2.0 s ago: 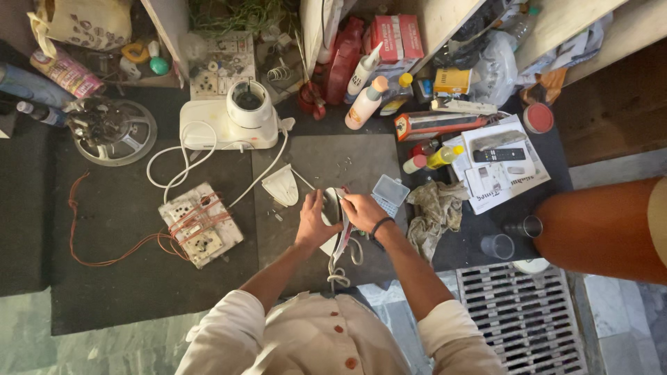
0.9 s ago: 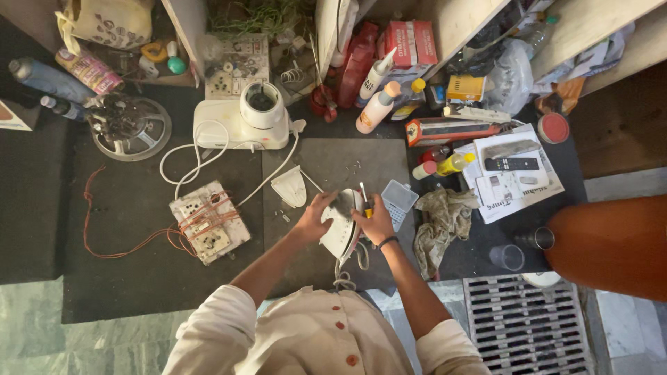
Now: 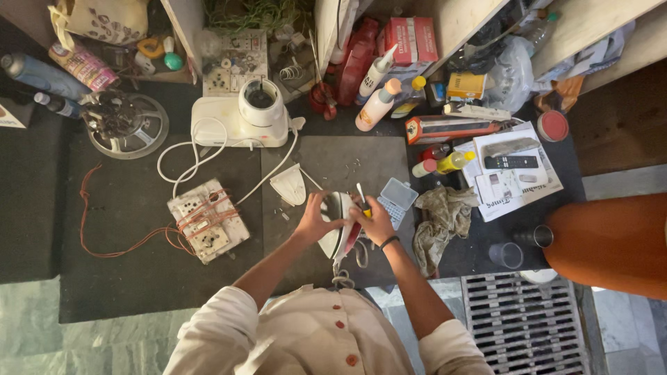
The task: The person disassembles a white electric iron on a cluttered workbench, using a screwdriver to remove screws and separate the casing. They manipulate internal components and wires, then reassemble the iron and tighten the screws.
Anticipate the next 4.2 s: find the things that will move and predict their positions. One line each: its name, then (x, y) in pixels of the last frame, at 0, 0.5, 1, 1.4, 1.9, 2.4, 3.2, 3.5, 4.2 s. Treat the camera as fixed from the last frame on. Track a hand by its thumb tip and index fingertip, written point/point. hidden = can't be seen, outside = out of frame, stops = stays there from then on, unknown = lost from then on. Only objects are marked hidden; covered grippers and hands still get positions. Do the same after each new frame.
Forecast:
white and red electric iron with cord: (339, 225) (332, 231) (313, 230) (325, 226) (324, 222) (325, 225) (323, 222) (325, 225) (328, 227)
yellow-handled screwdriver: (366, 207) (346, 207) (338, 219) (341, 223) (338, 225) (345, 221) (344, 223) (343, 220) (336, 223)
left hand: (345, 224)/(330, 192) (317, 230)/(315, 199) (289, 218)/(300, 196) (305, 207)/(316, 191) (310, 201)/(314, 191) (316, 212)/(319, 197) (310, 207)/(313, 193) (314, 212)/(312, 192) (327, 223)/(320, 195)
right hand: (351, 210)/(357, 197) (336, 209)/(341, 197) (324, 233)/(336, 217) (327, 234)/(342, 226) (325, 226)/(342, 223) (333, 224)/(342, 215) (331, 231)/(343, 220) stops

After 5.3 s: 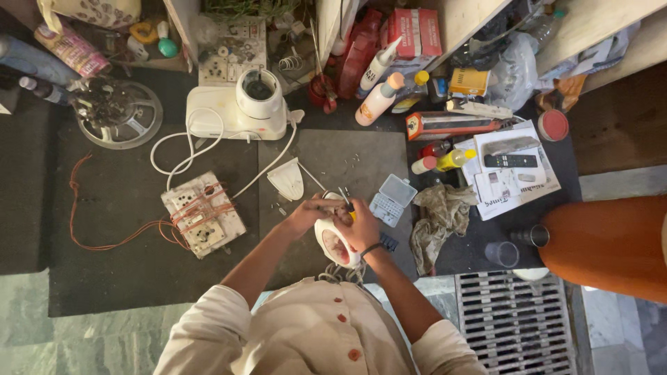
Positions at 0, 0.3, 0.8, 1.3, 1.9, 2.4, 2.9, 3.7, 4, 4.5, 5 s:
white and red electric iron with cord: (337, 233) (335, 233) (339, 235) (344, 234) (337, 228) (333, 220) (331, 216) (332, 219) (335, 222) (334, 220) (323, 212)
yellow-handled screwdriver: (350, 210) (349, 214) (360, 221) (375, 221) (364, 203) (356, 191) (352, 185) (353, 188) (355, 191) (354, 194) (349, 219)
left hand: (328, 220)/(344, 202) (328, 201)/(334, 185) (334, 199)/(343, 197) (347, 198)/(355, 197) (334, 187)/(339, 188) (325, 178)/(330, 179) (317, 175)/(324, 177) (317, 178)/(320, 181) (320, 181)/(323, 189) (338, 203)/(316, 187) (318, 192)/(299, 181)
right hand: (332, 217)/(348, 200) (332, 221)/(344, 206) (342, 224)/(352, 214) (355, 222)/(365, 214) (355, 198)/(354, 203) (342, 186)/(343, 194) (337, 180)/(339, 188) (339, 183)/(341, 188) (342, 188)/(344, 193) (340, 194)/(340, 188) (333, 229)/(341, 214)

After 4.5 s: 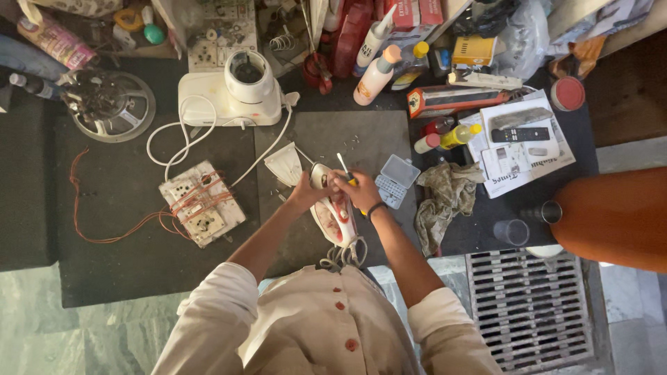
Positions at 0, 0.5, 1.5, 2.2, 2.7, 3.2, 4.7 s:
white and red electric iron with cord: (332, 207) (322, 199) (340, 197) (347, 203) (335, 194) (334, 189) (333, 188)
yellow-handled screwdriver: (351, 179) (348, 206) (375, 196) (372, 196) (366, 196) (361, 190) (348, 220)
left hand: (336, 189)/(314, 174) (316, 179)/(297, 168) (339, 217)/(345, 190) (334, 189)/(345, 181) (324, 167)/(326, 172) (323, 185)/(321, 171) (324, 180)/(315, 175)
right hand: (337, 181)/(338, 174) (331, 216)/(340, 200) (347, 167)/(340, 177) (358, 167)/(355, 179) (351, 174)/(348, 185) (348, 188)/(346, 189) (358, 195)/(356, 187)

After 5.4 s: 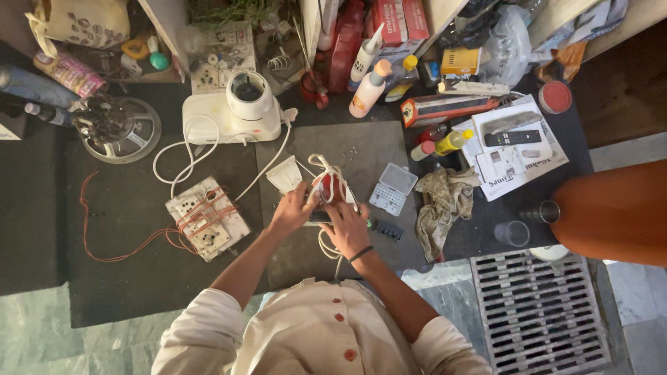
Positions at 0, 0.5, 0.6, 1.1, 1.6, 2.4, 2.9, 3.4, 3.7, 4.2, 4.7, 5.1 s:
left hand: (317, 195)/(310, 192) (318, 191)/(312, 199) (319, 188)/(316, 195) (320, 182)/(313, 159) (320, 184)/(319, 165) (313, 189)/(315, 168) (315, 180)/(311, 161) (311, 177)/(307, 158) (310, 175)/(306, 158) (309, 179)/(304, 161) (320, 192)/(306, 167) (319, 222)/(301, 177)
right hand: (321, 226)/(325, 206) (321, 230)/(324, 208) (320, 227)/(326, 198) (320, 228)/(327, 183) (321, 230)/(331, 182) (322, 236)/(326, 188) (319, 229)/(322, 216) (316, 225)/(318, 209) (317, 226)/(319, 210) (320, 234)/(320, 218) (313, 241)/(325, 216) (310, 234)/(321, 212)

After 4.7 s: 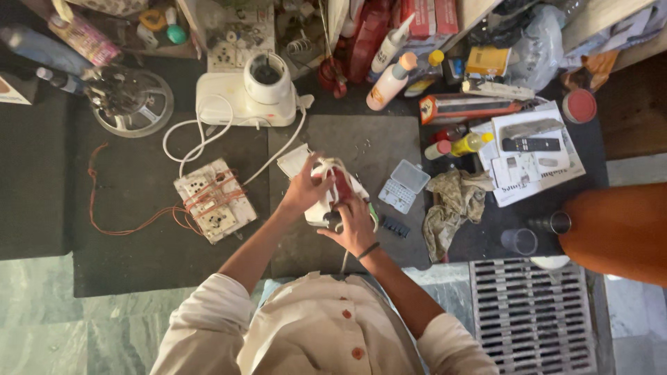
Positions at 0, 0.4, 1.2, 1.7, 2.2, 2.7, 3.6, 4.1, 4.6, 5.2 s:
yellow-handled screwdriver: hidden hidden hidden (347, 216) (361, 230) stops
left hand: (332, 182)/(319, 156) (328, 213)/(313, 166) (317, 200)/(316, 167) (312, 193)/(313, 171) (314, 198)/(309, 178) (333, 196)/(314, 176) (317, 185)/(298, 172) (319, 184)/(305, 172) (313, 194)/(300, 179) (322, 198)/(310, 190)
right hand: (321, 231)/(334, 208) (318, 224)/(332, 203) (318, 224)/(340, 204) (349, 211)/(358, 196) (311, 216)/(355, 189) (311, 213)/(350, 185) (316, 219)/(345, 185) (324, 219)/(346, 182) (323, 229)/(345, 188) (331, 234)/(353, 195)

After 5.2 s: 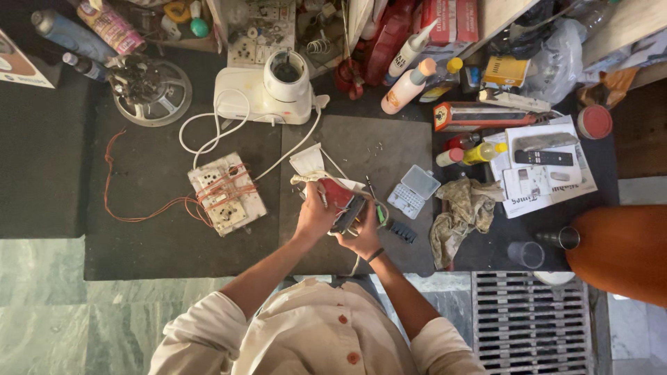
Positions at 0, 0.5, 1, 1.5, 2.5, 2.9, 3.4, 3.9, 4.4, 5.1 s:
white and red electric iron with cord: (338, 202) (340, 202) (342, 202) (343, 203) (349, 212) (348, 211) (338, 196) (348, 208) (348, 217) (340, 203)
green and black precision screwdriver: (377, 204) (377, 204) (377, 204) (377, 204) (377, 204) (377, 204) (376, 197) (353, 177) (354, 189) hidden
left hand: (331, 197)/(319, 189) (334, 202)/(325, 187) (335, 203)/(326, 188) (338, 202)/(329, 184) (333, 204)/(329, 187) (333, 207)/(345, 192) (326, 212)/(340, 201) (339, 230)/(353, 226) (323, 191)/(326, 202) (333, 202)/(352, 210)
right hand: (337, 234)/(363, 195) (339, 234)/(366, 195) (342, 235)/(369, 195) (344, 234)/(373, 195) (352, 242)/(376, 207) (351, 235)/(362, 214) (383, 211)/(384, 212) (335, 182)/(349, 178) (339, 191)/(344, 191) (345, 175)/(344, 178)

